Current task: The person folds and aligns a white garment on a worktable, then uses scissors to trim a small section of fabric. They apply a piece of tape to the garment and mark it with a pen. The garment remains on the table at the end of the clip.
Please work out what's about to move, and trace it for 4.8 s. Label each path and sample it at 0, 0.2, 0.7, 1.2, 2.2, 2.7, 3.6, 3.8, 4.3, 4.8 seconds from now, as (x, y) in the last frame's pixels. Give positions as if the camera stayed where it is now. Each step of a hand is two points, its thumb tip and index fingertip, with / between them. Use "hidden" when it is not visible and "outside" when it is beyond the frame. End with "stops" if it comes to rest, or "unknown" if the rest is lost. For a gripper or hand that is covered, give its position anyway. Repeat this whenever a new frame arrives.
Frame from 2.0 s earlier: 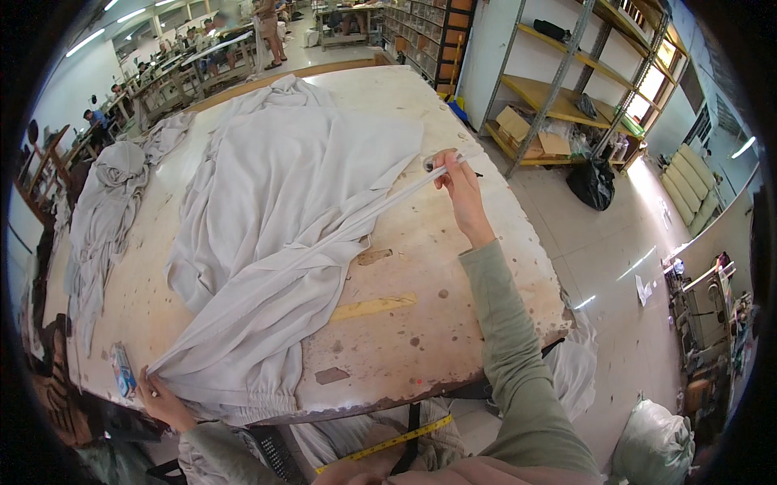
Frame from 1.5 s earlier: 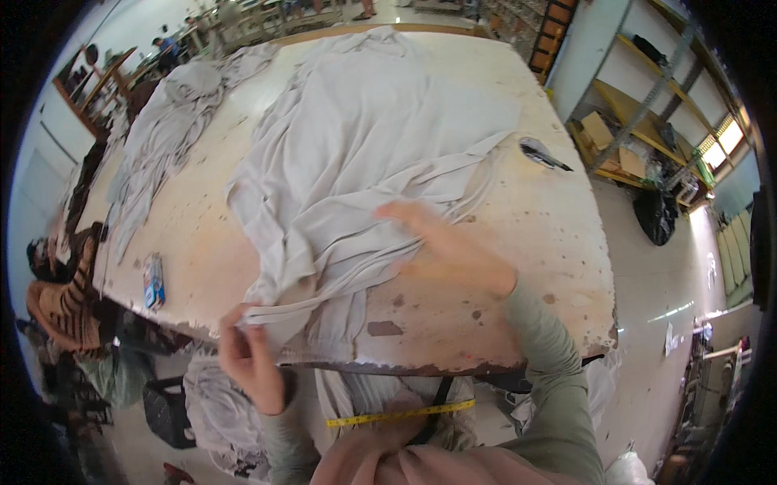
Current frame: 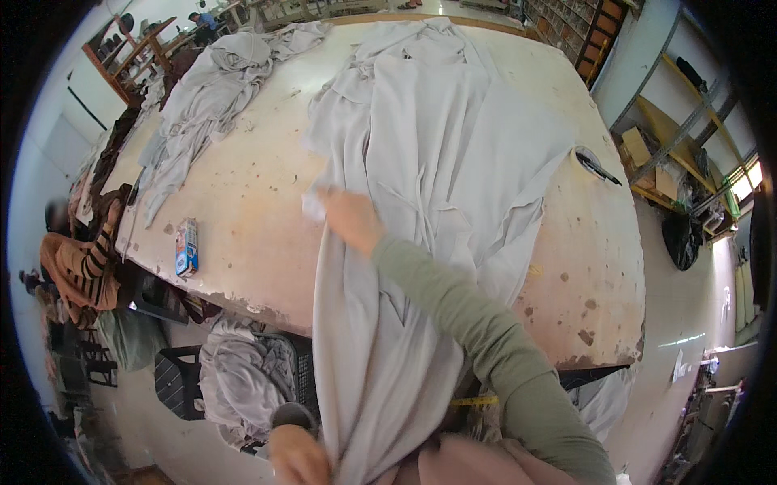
white garment: (419, 224) (400, 240) (424, 236) (393, 261) (417, 261) (436, 239) (448, 245) (449, 242) (454, 245) (457, 240)
left hand: outside outside (238, 479)/(245, 477) (186, 398)/(182, 389) (410, 425)/(425, 409) (431, 453)/(452, 440) (472, 446)/(484, 440) (474, 446)/(484, 440) stops
right hand: (329, 208)/(327, 184) (418, 127)/(423, 123) (488, 162)/(489, 167) (500, 100)/(494, 99) (525, 138)/(531, 122) (342, 384)/(331, 370) (539, 203)/(544, 203) (520, 215)/(534, 212) (545, 212)/(542, 213) (550, 208)/(537, 208)

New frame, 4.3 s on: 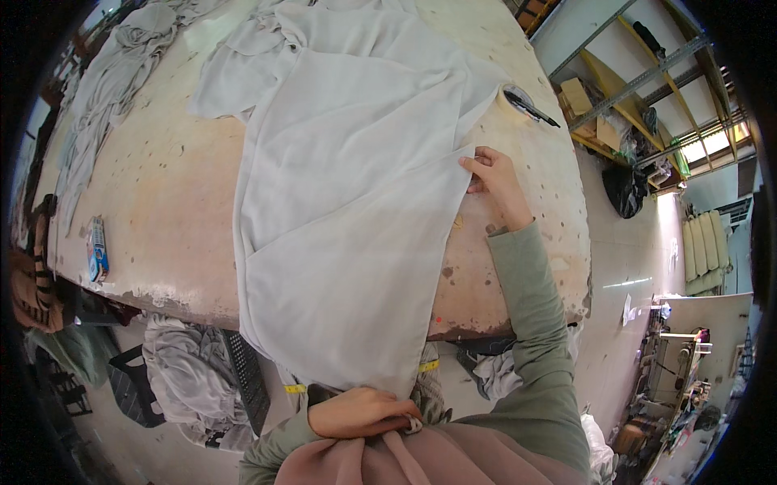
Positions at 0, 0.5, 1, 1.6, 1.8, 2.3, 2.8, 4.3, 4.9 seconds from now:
white garment: (352, 200) (352, 194) (351, 189) (331, 204) (317, 203) (324, 197) (325, 200) (331, 198) (342, 193)
left hand: (406, 424)/(416, 416) (404, 419)/(415, 411) (398, 397)/(404, 381) (168, 425)/(164, 404) (187, 395)/(185, 386) (154, 391)/(162, 381) (142, 375)/(145, 369) (151, 393)/(154, 384) (190, 396)/(187, 374)
right hand: (466, 155)/(462, 156) (469, 149)/(453, 150) (457, 180)/(439, 193) (416, 88)/(410, 99) (403, 136)/(407, 137) (402, 229)/(393, 220) (572, 170)/(577, 159) (437, 201)/(428, 175) (471, 153)/(463, 147)

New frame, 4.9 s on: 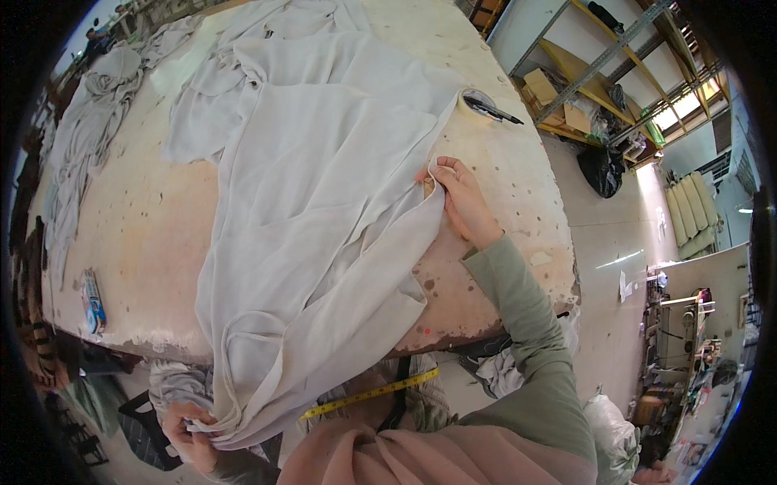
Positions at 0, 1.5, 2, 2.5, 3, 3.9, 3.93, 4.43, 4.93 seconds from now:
white garment: (316, 224) (320, 172) (320, 179) (340, 165) (346, 158) (327, 177) (325, 178) (325, 183) (324, 186)
black thread snips: (484, 109) (484, 109) (484, 109) (486, 110) (475, 116) (418, 200) (419, 201) (414, 212) (412, 215)
left hand: (201, 434)/(195, 414) (365, 198)/(363, 196) (367, 205)/(368, 205) (351, 199)/(353, 197) (347, 196)/(350, 196) (373, 220)/(376, 219) stops
right hand: (438, 165)/(429, 160) (384, 197)/(380, 196) (382, 202)/(378, 205) (495, 130)/(499, 119) (485, 135)/(484, 129) (407, 217)/(406, 184) (407, 220)/(407, 186) (399, 231)/(404, 204) (404, 234)/(404, 206)

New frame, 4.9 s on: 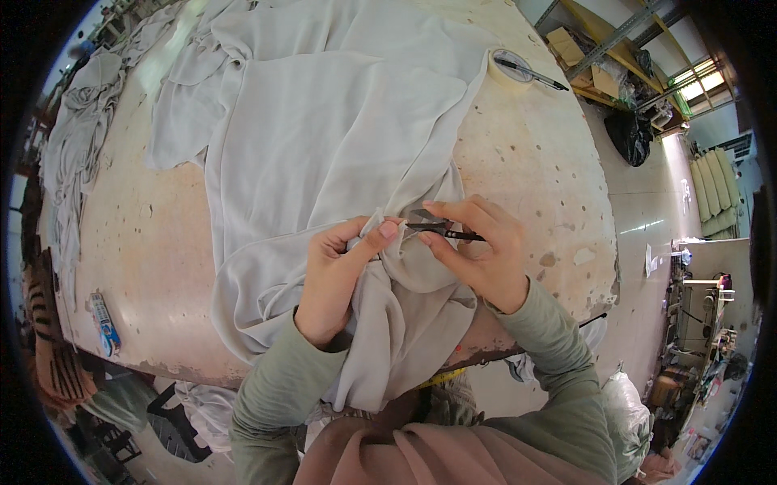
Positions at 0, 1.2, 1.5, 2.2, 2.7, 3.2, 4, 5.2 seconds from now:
black thread snips: (444, 227) (434, 238) (444, 232) (445, 233) (427, 239) (436, 233) stops
right hand: (433, 240)/(433, 206) (416, 247)/(417, 223) (425, 234)/(431, 207) (429, 237)/(432, 208) (432, 241)/(428, 219) (417, 242)/(421, 217) (419, 242)/(425, 217) (431, 234)/(435, 206)

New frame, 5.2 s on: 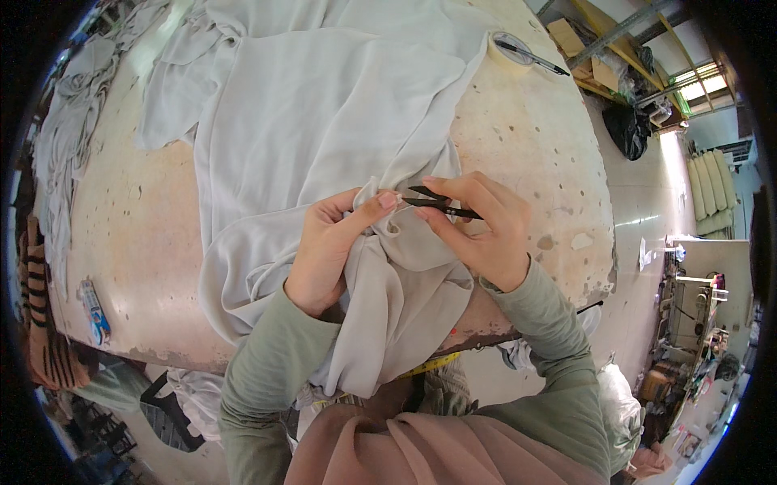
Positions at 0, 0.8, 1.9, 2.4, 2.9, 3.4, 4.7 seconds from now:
black thread snips: (441, 204) (436, 208) (422, 205) (421, 196) (443, 199) (440, 200) (418, 201)
left hand: (388, 195)/(400, 199) (395, 209)/(395, 203) (397, 206)/(398, 203) (399, 201)/(398, 194) (400, 203)/(398, 197) (385, 194)/(394, 193) (392, 206)/(396, 202)
right hand: (427, 211)/(432, 181) (416, 217)/(423, 191) (425, 215)/(426, 193) (418, 214)/(418, 196) (414, 204)/(413, 201) (423, 206)/(422, 174) (413, 219)/(408, 193)

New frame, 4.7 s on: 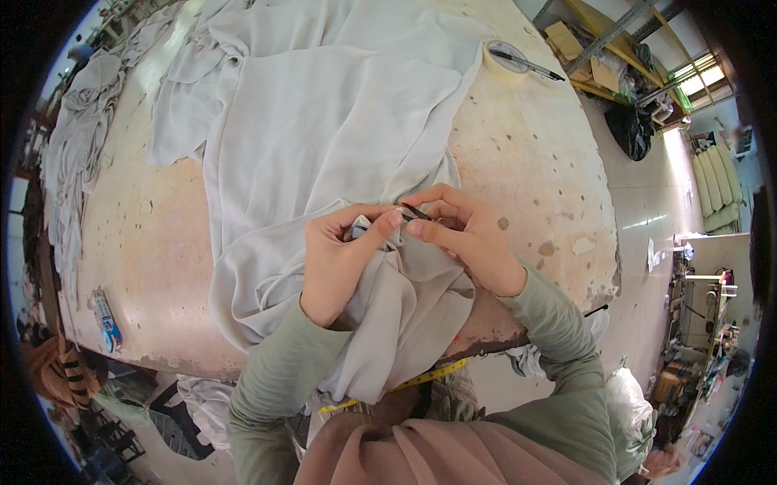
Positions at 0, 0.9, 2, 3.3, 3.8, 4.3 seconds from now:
black thread snips: (418, 213) (433, 217) (441, 213) (424, 217) (438, 216) (421, 221)
right hand: (413, 231)/(408, 205) (420, 223)/(415, 191) (424, 218)/(422, 187) (414, 230)/(409, 204) (419, 217)/(418, 187) (421, 226)/(412, 209)

